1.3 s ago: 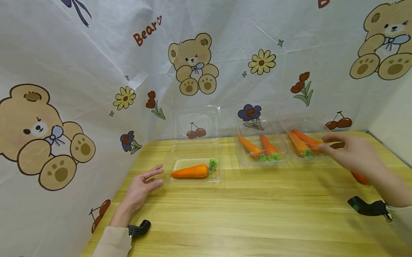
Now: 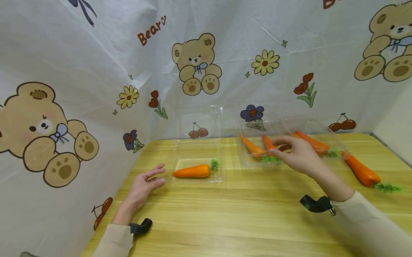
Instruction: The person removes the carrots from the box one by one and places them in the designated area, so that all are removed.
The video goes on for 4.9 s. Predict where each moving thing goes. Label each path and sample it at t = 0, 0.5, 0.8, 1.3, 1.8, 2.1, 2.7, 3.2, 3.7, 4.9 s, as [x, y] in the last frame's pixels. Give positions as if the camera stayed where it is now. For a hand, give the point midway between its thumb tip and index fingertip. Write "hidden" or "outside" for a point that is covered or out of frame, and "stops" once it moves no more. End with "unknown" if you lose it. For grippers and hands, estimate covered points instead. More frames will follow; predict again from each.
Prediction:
right hand: [272, 148] [254, 148] [243, 151] [229, 158] [215, 160] [209, 162] [201, 158] [197, 161] [197, 165] [197, 174]

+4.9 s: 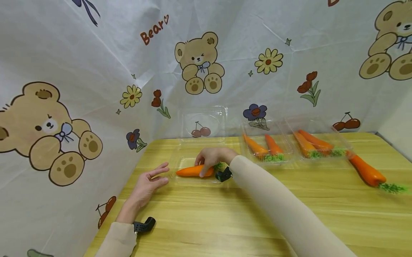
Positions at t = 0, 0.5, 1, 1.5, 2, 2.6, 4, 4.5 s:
orange toy carrot with green leaves: [198, 171] [199, 170] [198, 163] [201, 157] [203, 155] [209, 160] [246, 168] [257, 166]
right hand: [200, 173] [200, 171] [199, 165] [200, 159] [202, 156] [209, 161] [246, 170] [257, 167]

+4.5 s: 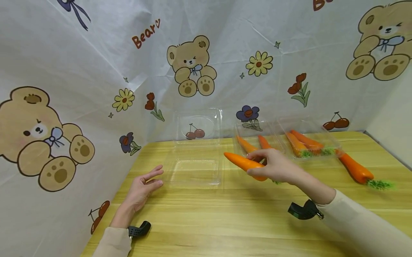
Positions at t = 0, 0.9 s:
orange toy carrot with green leaves: [248, 166] [275, 171]
right hand: [250, 167] [275, 172]

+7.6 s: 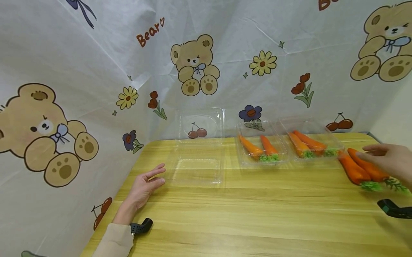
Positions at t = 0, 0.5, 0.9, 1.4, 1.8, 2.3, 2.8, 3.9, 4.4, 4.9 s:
clear plastic clamshell box: [198, 156] [198, 156] [198, 156] [198, 156] [198, 156] [198, 156] [198, 156] [188, 163] [181, 167] [173, 168]
left hand: [166, 176] [166, 176] [165, 176] [165, 176] [165, 177] [165, 177] [165, 177] [153, 184] [145, 188] [137, 191]
right hand: [368, 151] [340, 150] [309, 155] [280, 163] [258, 170] [236, 178] [227, 173] [215, 176] [207, 177] [198, 179]

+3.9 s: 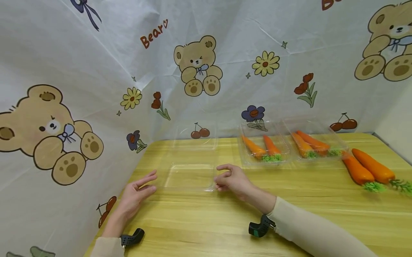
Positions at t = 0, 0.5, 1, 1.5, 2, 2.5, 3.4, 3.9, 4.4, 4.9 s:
clear plastic clamshell box: [191, 163] [184, 166] [176, 168] [166, 170] [161, 169] stops
left hand: [157, 183] [149, 187] [141, 190] [131, 191] [124, 189] [121, 188] [132, 171] [159, 167] [189, 166] [212, 170]
right hand: [218, 175] [210, 177] [201, 178] [190, 178] [183, 178] [182, 178] [197, 179] [213, 181] [229, 180] [241, 179]

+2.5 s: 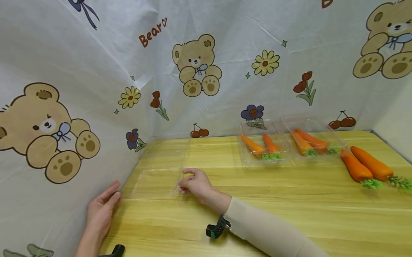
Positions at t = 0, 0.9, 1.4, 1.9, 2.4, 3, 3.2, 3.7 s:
left hand: [121, 188] [131, 171] [158, 167] [188, 165] [212, 169] [226, 168] [229, 167] [238, 163]
right hand: [182, 177] [196, 178] [213, 180] [228, 179] [240, 178] [256, 172] [259, 171] [262, 165]

